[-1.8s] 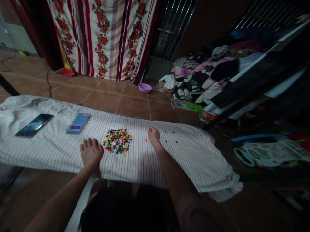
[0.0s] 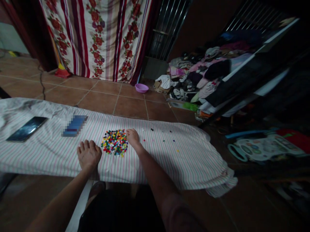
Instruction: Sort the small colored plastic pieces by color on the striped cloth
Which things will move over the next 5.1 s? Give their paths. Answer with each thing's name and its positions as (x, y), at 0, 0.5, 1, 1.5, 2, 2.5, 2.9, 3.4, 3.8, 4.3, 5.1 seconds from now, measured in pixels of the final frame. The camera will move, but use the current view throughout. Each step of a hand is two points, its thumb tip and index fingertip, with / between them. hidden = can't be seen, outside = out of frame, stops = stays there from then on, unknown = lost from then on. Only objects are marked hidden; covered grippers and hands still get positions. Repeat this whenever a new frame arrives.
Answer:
orange plastic piece: hidden (124, 132) (125, 132) (138, 141) (169, 151) (168, 152) stops
right hand: (128, 133)/(126, 132) (126, 133)/(124, 134) (126, 132)/(125, 131) (138, 141)/(136, 140) (168, 152)/(166, 150) (169, 154)/(166, 153) (170, 155)/(166, 154) (169, 156)/(166, 155) (169, 157)/(167, 156) (171, 158)/(168, 155) (180, 156)/(177, 154)

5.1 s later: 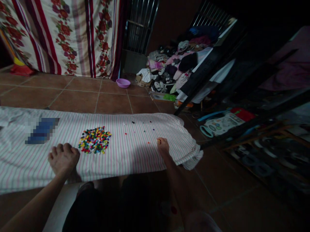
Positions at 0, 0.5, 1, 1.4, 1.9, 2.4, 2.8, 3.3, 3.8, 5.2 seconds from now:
light green plastic piece: hidden hidden hidden hidden hidden hidden hidden (106, 140) (104, 140) (136, 144)
right hand: (160, 142)/(157, 141) (160, 142)/(157, 140) (141, 142)/(138, 140) (116, 144)/(111, 143) (107, 143)/(104, 142) (106, 142)/(104, 141) (106, 142)/(105, 141) (107, 142)/(105, 141) (105, 141)/(104, 141) (137, 145)/(136, 146)

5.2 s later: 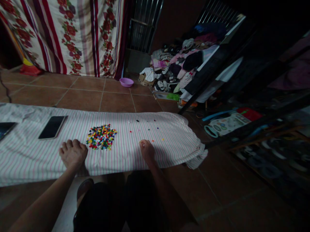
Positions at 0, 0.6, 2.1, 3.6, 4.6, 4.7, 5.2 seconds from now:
right hand: (142, 143)/(141, 144) (141, 144)/(140, 144) (141, 144)/(141, 141) (110, 146)/(107, 144) (108, 147)/(106, 146) stops

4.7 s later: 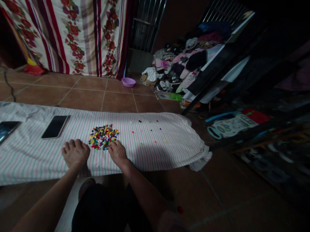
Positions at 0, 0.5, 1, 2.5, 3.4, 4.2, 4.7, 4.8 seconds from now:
teal plastic piece: hidden (109, 144) (110, 144) (131, 143) stops
right hand: (110, 147)/(108, 146) (108, 147)/(108, 146) (110, 146)/(109, 145) (133, 145)/(130, 144) (132, 145)/(131, 145) (133, 146)/(131, 144) (144, 147)/(142, 145) (146, 148)/(144, 146)

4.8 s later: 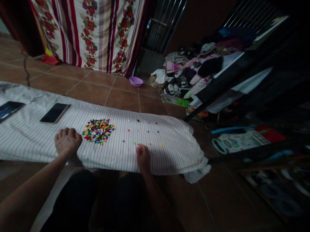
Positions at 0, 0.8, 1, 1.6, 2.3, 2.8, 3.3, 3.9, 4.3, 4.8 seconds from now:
teal plastic piece: hidden hidden hidden hidden hidden (105, 129) (107, 131) (109, 134) (123, 136) (123, 140)
right hand: (138, 148)/(137, 146) (139, 146)/(138, 145) (138, 146)/(138, 145) (126, 139)/(126, 138) (107, 133)/(105, 133) (106, 132)/(105, 133) unknown

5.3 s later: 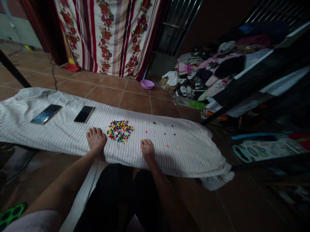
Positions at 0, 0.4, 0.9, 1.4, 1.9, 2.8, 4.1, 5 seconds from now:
right hand: (142, 144)/(140, 142) (143, 144)/(142, 142) (143, 145)/(141, 143) (142, 145)/(141, 142) (142, 146)/(141, 142) (140, 146)/(140, 142) (156, 147)/(154, 144) (155, 147)/(153, 144)

